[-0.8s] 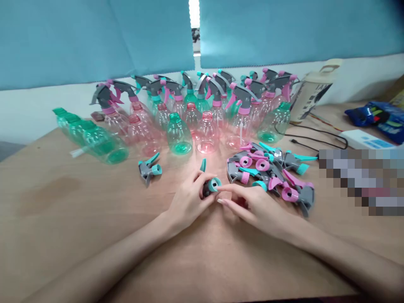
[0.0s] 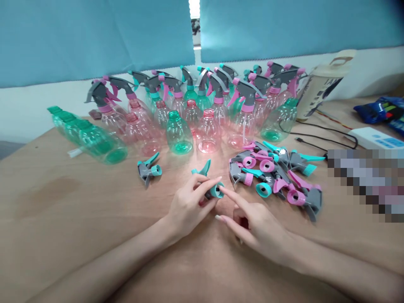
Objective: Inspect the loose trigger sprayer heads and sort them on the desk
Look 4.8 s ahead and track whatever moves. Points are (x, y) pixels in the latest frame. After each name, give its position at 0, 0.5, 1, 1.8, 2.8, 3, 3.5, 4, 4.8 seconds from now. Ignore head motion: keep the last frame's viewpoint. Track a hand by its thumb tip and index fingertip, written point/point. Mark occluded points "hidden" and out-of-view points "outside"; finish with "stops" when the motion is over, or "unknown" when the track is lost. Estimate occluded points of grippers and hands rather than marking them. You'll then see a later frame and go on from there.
teal and gray trigger sprayer head: (210, 187) (212, 187) (217, 190) (220, 191) (223, 194) (222, 193) (219, 190) (218, 188) (221, 192)
left hand: (215, 195)/(221, 181) (216, 194)/(224, 181) (219, 199)/(230, 181) (221, 201)/(229, 186) (222, 203)/(227, 198) (222, 203)/(227, 198) (221, 201)/(228, 191) (220, 198)/(226, 187) (222, 203)/(228, 192)
right hand: (224, 220)/(218, 190) (226, 214)/(218, 193) (227, 210)/(221, 195) (226, 213)/(222, 195) (224, 211)/(221, 201) (223, 211)/(225, 204) (228, 204)/(227, 202) (227, 202)/(226, 203) (226, 206)/(230, 196)

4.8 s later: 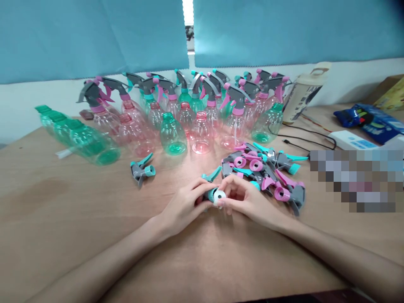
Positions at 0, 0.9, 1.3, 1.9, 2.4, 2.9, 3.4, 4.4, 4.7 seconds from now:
right hand: (218, 203)/(221, 194) (227, 201)/(229, 201) (226, 204)/(224, 201) (227, 205)/(219, 197) (227, 205)/(225, 203) (227, 206)/(225, 204) (225, 204)/(218, 198) (221, 200)/(214, 196) (221, 198)/(217, 197)

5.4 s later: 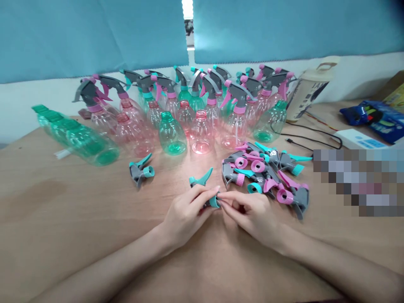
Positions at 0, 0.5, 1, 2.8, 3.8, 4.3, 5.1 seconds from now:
teal and gray trigger sprayer head: (209, 195) (213, 190) (216, 193) hidden (289, 158) (325, 163) (319, 182)
teal and gray trigger sprayer head: (140, 172) (140, 172) (140, 172) (140, 172) (146, 173) (179, 181) (207, 189)
left hand: (214, 204)/(219, 191) (212, 201)/(222, 184) (215, 202)/(223, 186) (201, 191)/(203, 189) (155, 179)/(154, 170) (185, 186)/(186, 172) (210, 199)/(212, 185)
right hand: (224, 202)/(217, 199) (227, 197)/(220, 196) (232, 196)/(227, 196) unknown

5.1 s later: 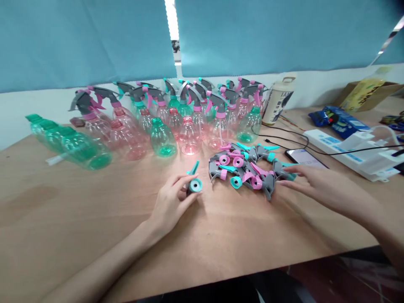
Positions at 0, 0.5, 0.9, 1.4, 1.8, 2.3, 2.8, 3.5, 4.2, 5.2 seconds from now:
teal and gray trigger sprayer head: (282, 172) (271, 171) stops
teal and gray trigger sprayer head: (193, 183) (190, 187) (189, 185) (192, 186) (193, 187) (194, 189) (193, 187) (193, 187) (199, 191) (201, 192)
left hand: (196, 193)/(198, 181) (201, 199)/(197, 185) (201, 198)/(197, 185) (202, 202)/(204, 188) (202, 202)/(204, 189) (204, 203)/(205, 191) (203, 202)/(205, 188) (204, 203)/(205, 188) (205, 206)/(210, 195) (206, 206)/(210, 200)
right hand: (279, 181)/(282, 173) (238, 149)/(245, 140) unknown

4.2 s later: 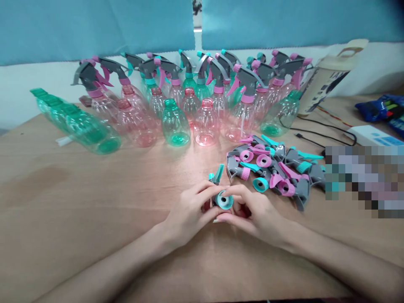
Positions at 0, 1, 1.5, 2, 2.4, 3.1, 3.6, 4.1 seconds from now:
teal and gray trigger sprayer head: (222, 195) (225, 199) (223, 198) (219, 199) (218, 196) (214, 193) stops
left hand: (223, 208)/(230, 196) (225, 209)/(230, 202) (228, 211)/(230, 201) (228, 213)/(230, 202) (228, 210)/(228, 196) (220, 203)/(222, 192) (220, 202)/(225, 194) (219, 202)/(223, 188)
right hand: (221, 219)/(221, 198) (221, 216)/(222, 199) (221, 215)/(228, 216) (220, 216)/(220, 210) (223, 210)/(232, 213) (227, 203)/(230, 203) (228, 202)/(230, 197) (232, 185)/(236, 192)

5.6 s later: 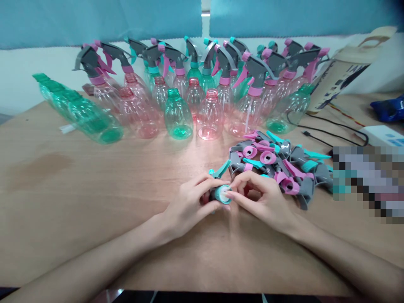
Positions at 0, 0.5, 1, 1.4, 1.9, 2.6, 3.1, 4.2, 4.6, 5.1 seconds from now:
teal and gray trigger sprayer head: (220, 190) (219, 191) (219, 193) (222, 194) (220, 194) (220, 194) (219, 194) (217, 187) (215, 180) (220, 197)
left hand: (226, 206)/(228, 189) (227, 207)/(227, 190) (228, 210)/(227, 190) (230, 208)/(229, 192) (232, 214)/(228, 191) (227, 208)/(231, 189) (227, 205)/(229, 189) (223, 199)/(226, 182) (220, 195)/(217, 165) (232, 211)/(219, 195)
right hand: (228, 193)/(229, 192) (233, 202)/(228, 194) (235, 205)/(227, 196) (232, 207)/(225, 199) (234, 205)/(228, 197) (234, 203)/(231, 198) (228, 200)/(225, 197) (229, 201)/(220, 192) (228, 205)/(230, 176) (219, 217)/(218, 187)

